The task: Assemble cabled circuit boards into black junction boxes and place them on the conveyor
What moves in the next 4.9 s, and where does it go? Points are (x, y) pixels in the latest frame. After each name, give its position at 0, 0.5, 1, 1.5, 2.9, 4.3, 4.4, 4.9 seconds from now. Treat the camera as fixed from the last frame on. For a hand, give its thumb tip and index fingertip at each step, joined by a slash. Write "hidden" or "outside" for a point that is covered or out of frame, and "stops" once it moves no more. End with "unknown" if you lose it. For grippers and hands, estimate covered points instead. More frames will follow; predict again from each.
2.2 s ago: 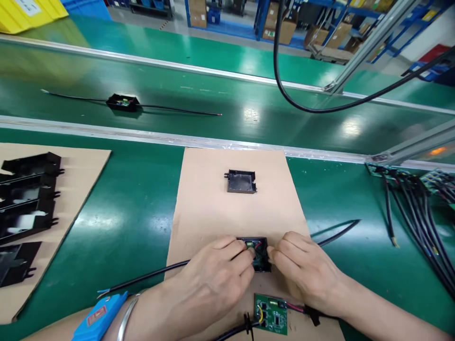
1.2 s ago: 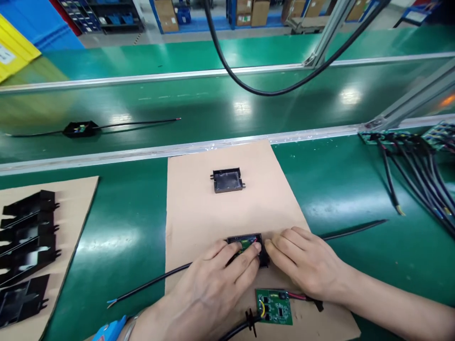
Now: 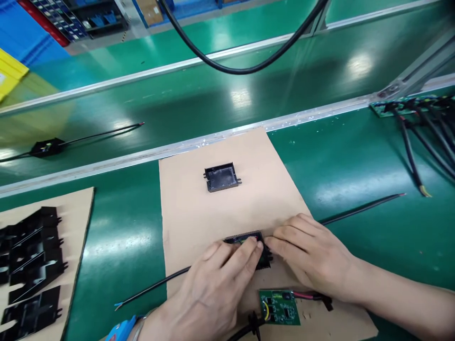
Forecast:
black junction box with cabled circuit board: (249, 250) (247, 249) (245, 253) (218, 104) (145, 123) stops
black junction box: (221, 177) (221, 177) (221, 177) (221, 177) (232, 251) (233, 247) stops
green circuit board with cables: (279, 307) (279, 307) (279, 307) (279, 307) (228, 244) (232, 244) (232, 244) (232, 236)
left hand: (231, 284)/(258, 247) (235, 284)/(260, 251) (187, 283)/(195, 269) (170, 122)/(171, 119) (222, 277)/(214, 232) (201, 261)/(217, 252) (204, 262)/(216, 255) (209, 252)/(215, 260)
right hand: (280, 245)/(267, 244) (279, 243)/(271, 250) (312, 237)/(305, 232) (275, 89)/(270, 90) (244, 251)/(241, 246) (237, 245)/(241, 244) (237, 245)/(242, 247) (236, 254)/(237, 256)

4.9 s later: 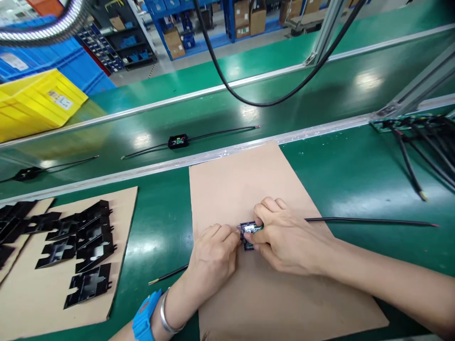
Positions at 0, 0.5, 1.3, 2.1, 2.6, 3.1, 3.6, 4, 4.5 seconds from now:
black junction box: (250, 239) (245, 246) (260, 234) (259, 232) (258, 233) (257, 234) (258, 233) (258, 228) (258, 232)
green circuit board with cables: (250, 229) (255, 231) (262, 233) (260, 232) (260, 234) (258, 233) (260, 233) (258, 227) (259, 232)
left hand: (232, 239)/(236, 248) (228, 243)/(237, 249) (250, 254)/(263, 248) (243, 260)/(260, 253) (252, 259)/(262, 254) (252, 262)/(262, 256) (252, 258)/(263, 241) (255, 253)/(266, 248) (253, 254)/(268, 241)
right hand: (256, 240)/(256, 244) (239, 259)/(248, 259) (275, 251)/(259, 219) (280, 226)/(282, 241) (282, 227)/(287, 240) (279, 231)/(285, 240) (287, 232)/(274, 229) (272, 233)/(268, 225) (284, 230)/(277, 221)

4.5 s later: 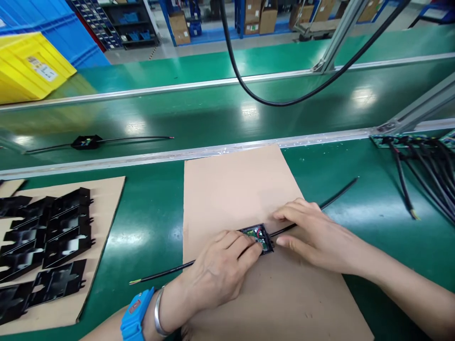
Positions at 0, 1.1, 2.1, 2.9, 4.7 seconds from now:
black junction box: (256, 240) (287, 235) (233, 127) (179, 124) (179, 124)
green circuit board with cables: (257, 239) (287, 231) (233, 126) (179, 124) (179, 124)
black junction box: hidden hidden hidden (106, 193) (304, 200)
black junction box: hidden hidden hidden (71, 194) (269, 205)
black junction box: hidden hidden hidden (49, 289) (258, 237)
black junction box: hidden hidden hidden (19, 336) (267, 268)
left hand: (246, 260)/(263, 248) (249, 258)/(268, 235) (198, 159)/(197, 148) (14, 305)/(55, 277) (250, 256)/(257, 253)
right hand: (281, 237)/(275, 227) (281, 239)/(272, 238) (252, 125)/(250, 127) (71, 211)/(81, 200) (290, 192)/(267, 202)

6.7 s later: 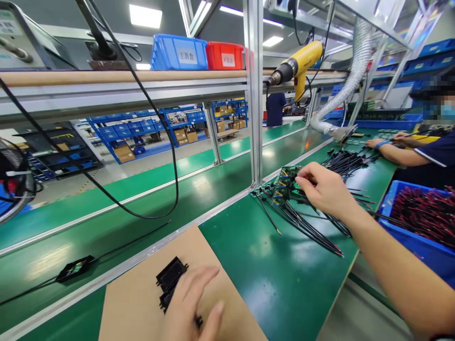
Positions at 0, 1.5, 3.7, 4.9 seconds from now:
green circuit board with cables: (287, 175) (175, 295) (207, 304) (162, 292)
green circuit board with cables: hidden (190, 323) (215, 327) hidden
green circuit board with cables: hidden outside hidden (213, 325)
left hand: (226, 288)/(224, 255) outside outside (169, 293)/(163, 313)
right hand: (297, 180)/(298, 180) (233, 303)/(225, 284) (201, 325)/(202, 319) (176, 284)/(173, 287)

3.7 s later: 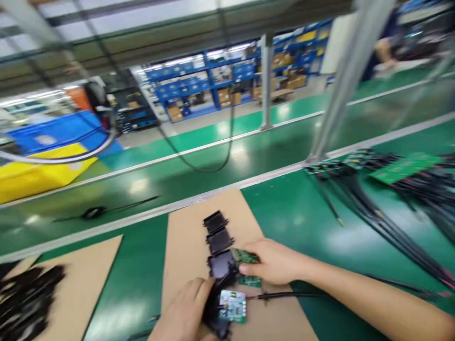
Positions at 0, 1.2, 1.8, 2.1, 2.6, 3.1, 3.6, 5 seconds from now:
green circuit board with cables: (245, 258) (206, 234) (209, 238) (213, 243) (212, 245) (213, 245) stops
green circuit board with cables: (250, 277) hidden (239, 255) stops
green circuit board with cables: (232, 306) (239, 298) stops
left hand: (204, 338)/(214, 288) (212, 236)/(207, 248) (212, 241)/(211, 247) (213, 255)/(211, 234) (214, 254)/(213, 235) (214, 255)/(213, 237) (214, 256)/(215, 237) (200, 255)/(208, 250)
right hand: (240, 272)/(239, 266) (218, 232)/(215, 233) (215, 231)/(215, 232) (220, 234)/(219, 235) (217, 242)/(218, 242) (223, 241)/(219, 243) (222, 240)/(220, 243) (218, 245)/(214, 239)

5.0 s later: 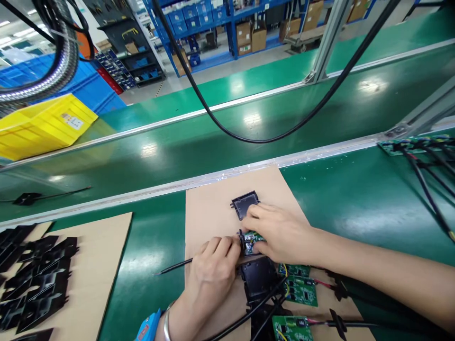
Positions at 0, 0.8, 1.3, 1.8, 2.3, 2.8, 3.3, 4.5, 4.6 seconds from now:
black junction box: (250, 243) (258, 242) (258, 239) (257, 239) (254, 240) (254, 237) (256, 236) (227, 150) (227, 150)
green circuit board with cables: (252, 242) (259, 242) (257, 239) (256, 239) (252, 239) (252, 235) (254, 232) (227, 150) (227, 150)
left hand: (230, 250)/(239, 245) (247, 271)/(268, 259) (246, 263)/(259, 262) (249, 265)/(257, 264) (251, 266)/(256, 265) (249, 268)/(258, 266) (251, 279)/(269, 241) (259, 218)/(254, 212) (298, 272)/(278, 242)
right hand: (255, 242)/(249, 233) (274, 257)/(267, 228) (272, 253)/(256, 231) (281, 236)/(286, 249) (276, 241)/(284, 249) (282, 249)/(284, 255) (282, 236)/(283, 249) (313, 267)/(319, 267) (315, 262)/(322, 273)

